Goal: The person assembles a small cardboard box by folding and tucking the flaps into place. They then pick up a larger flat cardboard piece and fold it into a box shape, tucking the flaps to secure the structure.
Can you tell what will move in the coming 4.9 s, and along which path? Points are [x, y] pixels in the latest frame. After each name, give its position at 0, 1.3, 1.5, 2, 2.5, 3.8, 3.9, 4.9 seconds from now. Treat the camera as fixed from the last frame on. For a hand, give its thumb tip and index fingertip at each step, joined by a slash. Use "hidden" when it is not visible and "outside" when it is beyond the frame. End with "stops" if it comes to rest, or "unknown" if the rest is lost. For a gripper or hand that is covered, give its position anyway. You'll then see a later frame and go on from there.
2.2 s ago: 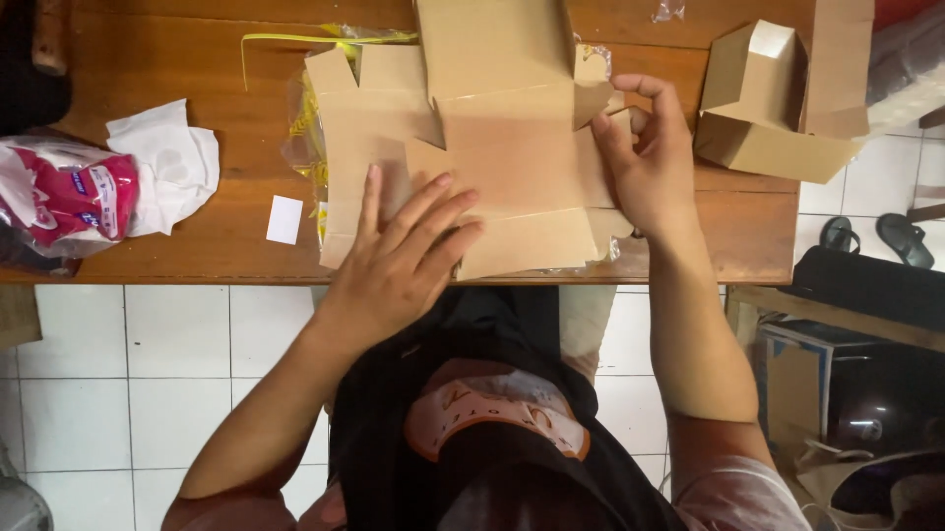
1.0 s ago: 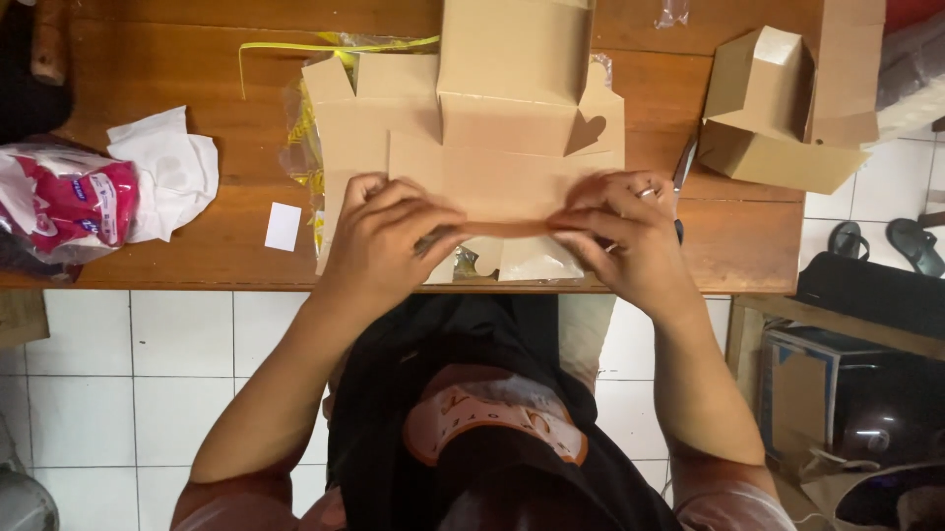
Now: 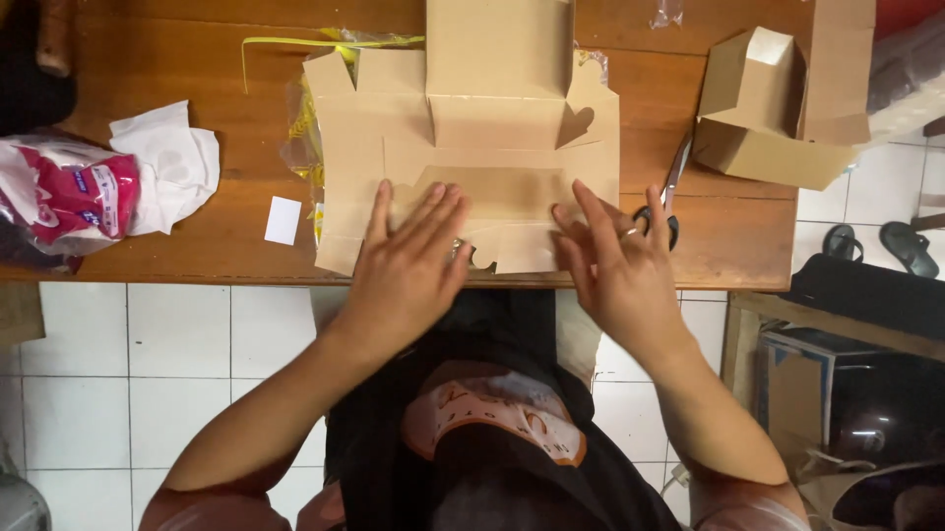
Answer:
brown die-cut cardboard box blank: [498, 133] [487, 151] [490, 153] [504, 142] [493, 133] [490, 131] [491, 128] [487, 148]
left hand: [470, 248]/[472, 201] [417, 228]/[400, 221] [378, 224]/[437, 211] [447, 208]/[413, 129] [456, 171]/[392, 83] [477, 242]/[469, 189] [456, 232]/[458, 188] [412, 198]/[398, 156]
right hand: [562, 238]/[577, 182] [591, 272]/[542, 214] [568, 257]/[544, 207] [547, 201]/[567, 192] [531, 180]/[614, 114] [529, 200]/[615, 106] [556, 204]/[646, 110] [541, 253]/[570, 231]

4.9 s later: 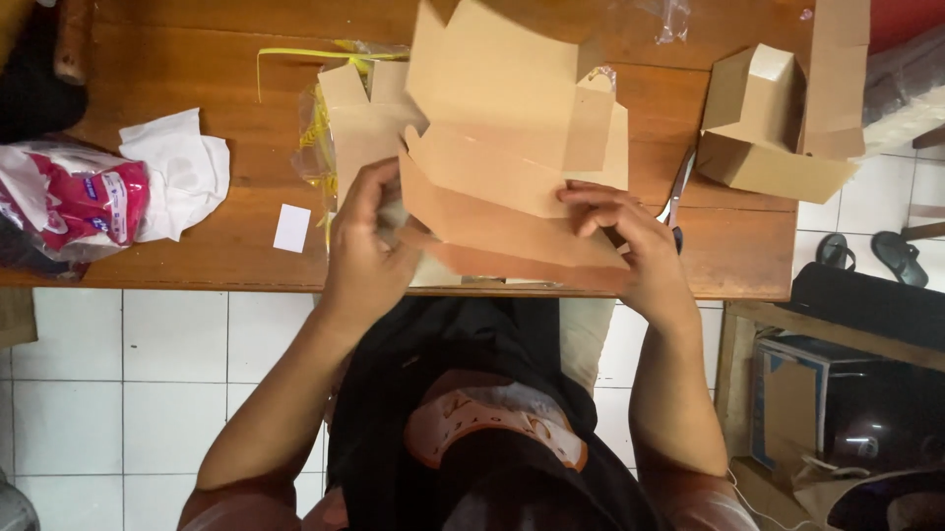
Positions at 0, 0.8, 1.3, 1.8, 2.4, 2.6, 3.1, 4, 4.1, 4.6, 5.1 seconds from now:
brown die-cut cardboard box blank: [502, 159] [501, 173] [496, 180] [507, 173] [508, 168] [510, 172] [510, 167] [511, 168] [511, 167] [517, 123] [515, 141]
left hand: [426, 208]/[414, 166] [387, 187]/[401, 157] [414, 202]/[411, 169] [410, 223]/[427, 215] [425, 230]/[456, 203] [439, 229]/[452, 204] [426, 211]/[444, 202] [422, 204]/[449, 197] [415, 201]/[449, 197] [463, 188]/[404, 192] [499, 248]/[513, 220]
right hand: [551, 264]/[582, 242] [546, 249]/[559, 237] [549, 245]/[560, 236] [583, 237]/[594, 232] [596, 218]/[576, 210] [581, 221]/[575, 213] [575, 231]/[581, 215] [582, 226]/[571, 196] [579, 210]/[564, 198] [570, 191]/[610, 178] [540, 202]/[554, 203]

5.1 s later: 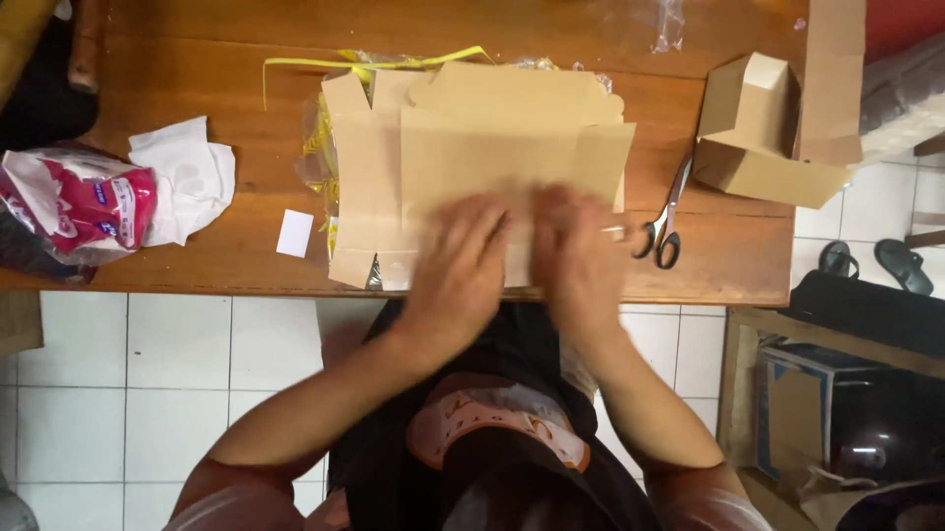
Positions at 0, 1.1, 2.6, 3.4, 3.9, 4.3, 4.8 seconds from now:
brown die-cut cardboard box blank: [512, 148] [520, 160] [491, 239] [492, 251] [492, 262] [493, 261] [497, 253]
left hand: [497, 252]/[511, 224] [424, 214]/[357, 139] [423, 156]/[402, 98] [420, 160]/[437, 166] [492, 217]/[492, 166] [455, 207]/[454, 174] [435, 181]/[419, 153]
right hand: [538, 207]/[550, 208] [601, 212]/[647, 160] [548, 139]/[550, 91] [553, 161]/[553, 170] [491, 199]/[504, 173] [551, 198]/[565, 162] [553, 181]/[591, 120]

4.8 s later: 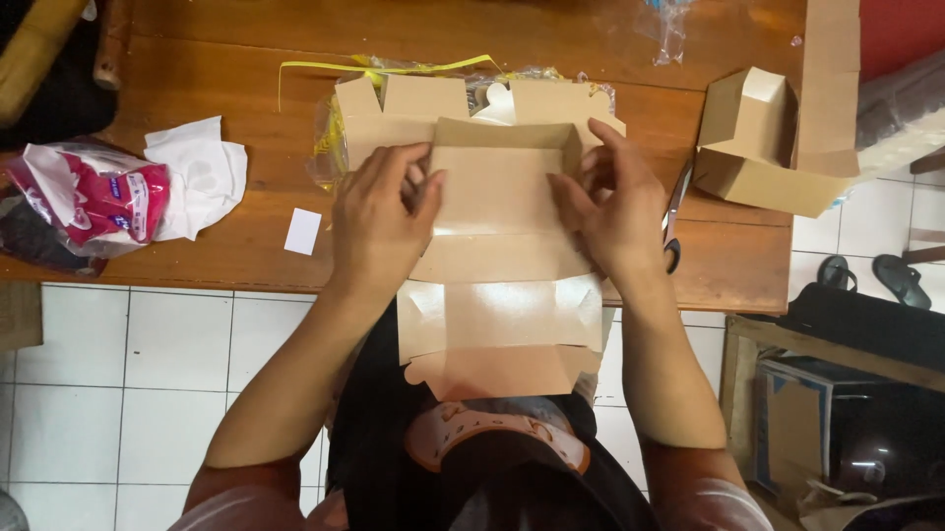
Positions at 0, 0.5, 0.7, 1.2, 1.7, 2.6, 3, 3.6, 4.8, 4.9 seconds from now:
brown die-cut cardboard box blank: [501, 251] [500, 228] [494, 204] [487, 202] [500, 200] [496, 203] [485, 202] [484, 193] [540, 178] [546, 181]
left hand: [442, 178]/[428, 150] [418, 161]/[408, 110] [397, 130]/[375, 99] [560, 185]/[539, 169] [545, 174]/[546, 163] [559, 203]/[555, 185] [573, 202]/[570, 178] [564, 197]/[565, 155] [447, 166]/[444, 170] [477, 178]/[470, 163]
right hand: [557, 182]/[595, 122] [593, 148]/[595, 141] [610, 148]/[619, 159] [579, 172]/[590, 165] [597, 171]/[603, 163] [572, 189]/[575, 184] [593, 189]/[597, 181] [557, 177]/[578, 166] [559, 224]/[578, 182] [536, 220]/[558, 181]

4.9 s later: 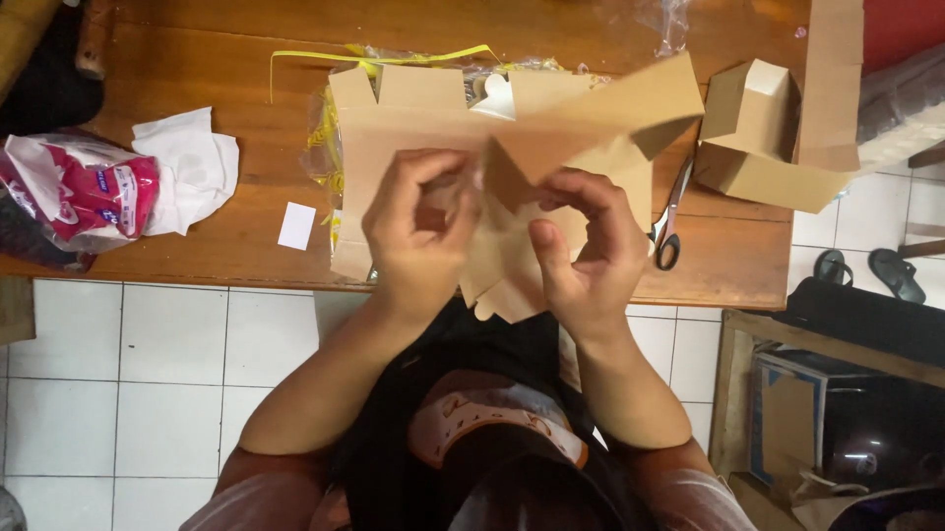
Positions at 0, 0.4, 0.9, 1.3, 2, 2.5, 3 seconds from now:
brown die-cut cardboard box blank: [546, 180] [541, 210] [544, 206] [545, 209] [540, 213] stops
left hand: [475, 176]/[469, 161] [506, 191]/[500, 171] [523, 202]/[515, 188] [517, 206]/[517, 183] [507, 207]/[503, 197] [510, 207]/[504, 198] [519, 204]/[511, 191]
right hand: [535, 220]/[559, 180] [558, 192]/[547, 190] [538, 212]/[554, 206] [534, 214]/[562, 211] [532, 222]/[543, 214] [528, 221]/[546, 220] [541, 206]/[552, 198]

